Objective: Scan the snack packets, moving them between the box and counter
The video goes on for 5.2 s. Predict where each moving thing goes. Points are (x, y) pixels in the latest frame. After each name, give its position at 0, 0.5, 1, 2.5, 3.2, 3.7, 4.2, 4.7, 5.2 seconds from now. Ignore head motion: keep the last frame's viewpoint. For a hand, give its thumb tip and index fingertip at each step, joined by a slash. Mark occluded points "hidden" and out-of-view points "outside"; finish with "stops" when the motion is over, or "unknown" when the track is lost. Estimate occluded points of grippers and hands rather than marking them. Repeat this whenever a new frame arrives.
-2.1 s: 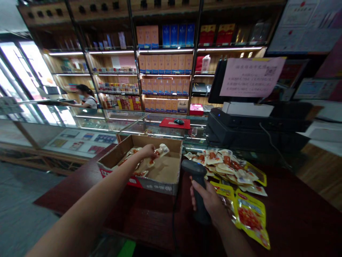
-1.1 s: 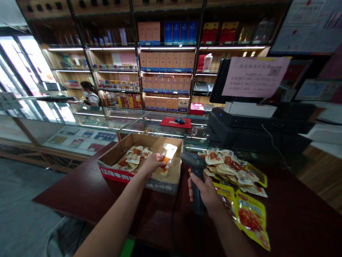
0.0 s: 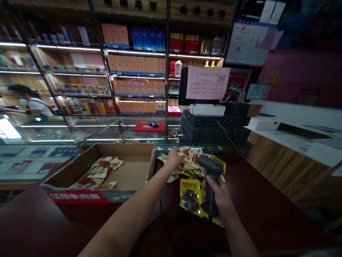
black handheld barcode scanner: (212, 182) (173, 186) (159, 185) (152, 194) (204, 186) (215, 187) (172, 188) (159, 189) (165, 189)
cream and orange snack packet: hidden hidden (105, 163) (126, 160) (174, 142) (189, 152) hidden hidden hidden
left hand: (184, 155)/(181, 152) (121, 159)/(117, 158) (109, 162)/(105, 162) (132, 162)/(129, 158) (181, 147)/(178, 147) (186, 149)/(185, 148) (139, 152)/(136, 153) (123, 167)/(120, 165) (125, 165)/(123, 162)
right hand: (205, 175)/(206, 180) (166, 180)/(168, 183) (152, 181)/(155, 180) (144, 189)/(147, 192) (197, 178)/(197, 181) (208, 179)/(208, 187) (165, 182)/(168, 185) (151, 184)/(155, 183) (157, 184)/(160, 184)

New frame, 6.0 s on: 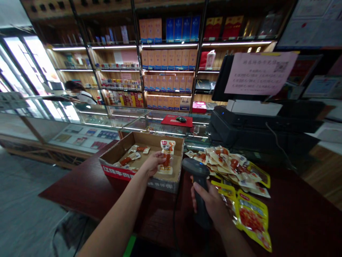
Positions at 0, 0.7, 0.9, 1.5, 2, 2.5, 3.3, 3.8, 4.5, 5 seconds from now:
black handheld barcode scanner: (200, 188) (195, 189) (195, 189) (198, 181) (198, 180) (235, 190) (231, 194) (193, 182) (196, 182) (191, 188)
cream and orange snack packet: (167, 157) (160, 155) (160, 156) (169, 159) (169, 160) (178, 151) (188, 185) stops
cream and orange snack packet: (140, 149) (140, 149) (140, 149) (140, 149) (140, 149) (140, 149) (140, 149) (146, 145) (155, 139) (156, 152)
left hand: (169, 162)/(169, 156) (158, 145)/(170, 148) (160, 150)/(168, 149) (170, 159)/(170, 155) (170, 159)/(171, 156) (180, 151)/(182, 144) (180, 148)/(181, 145) unknown
right hand: (193, 181)/(192, 181) (188, 182)/(188, 183) (188, 184)/(188, 182) (191, 174)/(191, 173) (191, 174)/(191, 172) (228, 181)/(225, 183) (224, 184)/(220, 186) (187, 173)/(187, 176) (189, 175)/(189, 175) (185, 182)/(185, 184)

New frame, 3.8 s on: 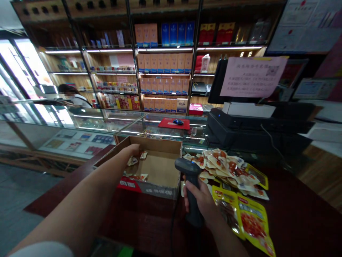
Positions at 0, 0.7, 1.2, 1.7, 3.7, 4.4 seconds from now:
black handheld barcode scanner: (192, 188) (195, 188) (190, 195) (188, 195) (193, 196) (198, 196)
cream and orange snack packet: (143, 150) (152, 144) (154, 156) (156, 156) hidden hidden
right hand: (185, 179)/(186, 181) (187, 181)/(188, 181) (183, 188)/(184, 191) (181, 188)/(181, 190) (185, 189)/(186, 192) (190, 189)/(191, 192)

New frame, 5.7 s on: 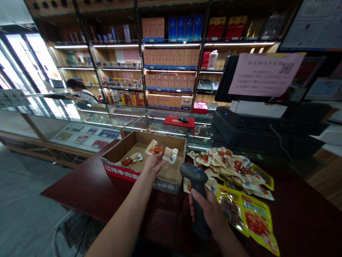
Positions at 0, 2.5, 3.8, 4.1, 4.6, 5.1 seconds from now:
black handheld barcode scanner: (198, 194) (204, 196) (202, 185) (219, 193) (274, 219) (274, 229)
cream and orange snack packet: (129, 161) (137, 155) (168, 161) (169, 150) (220, 175) (231, 192)
left hand: (162, 153)/(160, 151) (137, 159)/(135, 155) (170, 166)/(168, 161) (172, 154)/(168, 149) (224, 178)/(215, 166) (224, 196)/(223, 197)
right hand: (191, 188)/(191, 188) (197, 189)/(198, 195) (195, 178)/(194, 180) (211, 185)/(211, 188) (265, 209)/(257, 207) (267, 219)/(259, 222)

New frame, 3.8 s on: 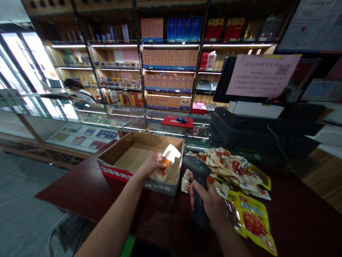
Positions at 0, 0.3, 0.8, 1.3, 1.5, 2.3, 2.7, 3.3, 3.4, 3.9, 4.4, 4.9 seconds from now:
black handheld barcode scanner: (199, 186) (217, 193) (270, 219) (270, 229) (253, 230) (243, 216) (241, 214) (242, 214) (242, 214) (242, 213) (241, 211) (240, 210)
shallow cardboard box with red label: (144, 162) (144, 162) (144, 162) (144, 162) (144, 162) (143, 165) (122, 171) (139, 166) (139, 167) (139, 165) (138, 157) (137, 150)
cream and orange snack packet: (166, 162) (167, 151) (218, 176) (228, 192) (221, 191) hidden hidden hidden hidden hidden hidden hidden
left hand: (168, 167)/(166, 162) (170, 155)/(166, 150) (222, 178)/(212, 167) (222, 196)/(221, 197) (211, 201)/(213, 199) (158, 183)/(163, 172) (144, 184)/(146, 185) (154, 185)/(155, 182) (154, 183)/(156, 179) (180, 171)/(174, 159) unknown
right hand: (192, 179)/(192, 181) (209, 186)/(208, 189) (261, 209)/(254, 207) (263, 219)/(256, 222) (251, 220)/(241, 221) (240, 208)/(235, 210) (238, 208)/(233, 211) (238, 206)/(232, 211) stops

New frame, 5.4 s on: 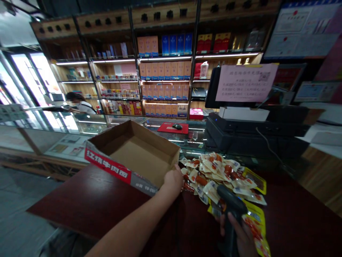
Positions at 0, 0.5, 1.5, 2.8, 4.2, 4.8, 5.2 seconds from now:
black handheld barcode scanner: (232, 216) (232, 218) (230, 219) (208, 212) (222, 217) stops
shallow cardboard box with red label: (135, 156) (131, 172) (124, 171) stops
cream and orange snack packet: (198, 178) (198, 178) (192, 174) (164, 159) (137, 172) stops
cream and orange snack packet: hidden hidden hidden (185, 182) (190, 176) (188, 171) (188, 172)
left hand: (176, 175)/(176, 165) (175, 170)/(171, 162) (182, 173)/(181, 173) (155, 163)/(154, 159) (187, 176)/(183, 170) (179, 168)/(177, 169) (180, 168)/(178, 168)
right hand: (227, 212)/(223, 217) (227, 212)/(223, 219) (226, 215)/(223, 213) (203, 208)/(201, 208) (219, 210)/(215, 208) (217, 211)/(214, 211) (219, 211)/(215, 216)

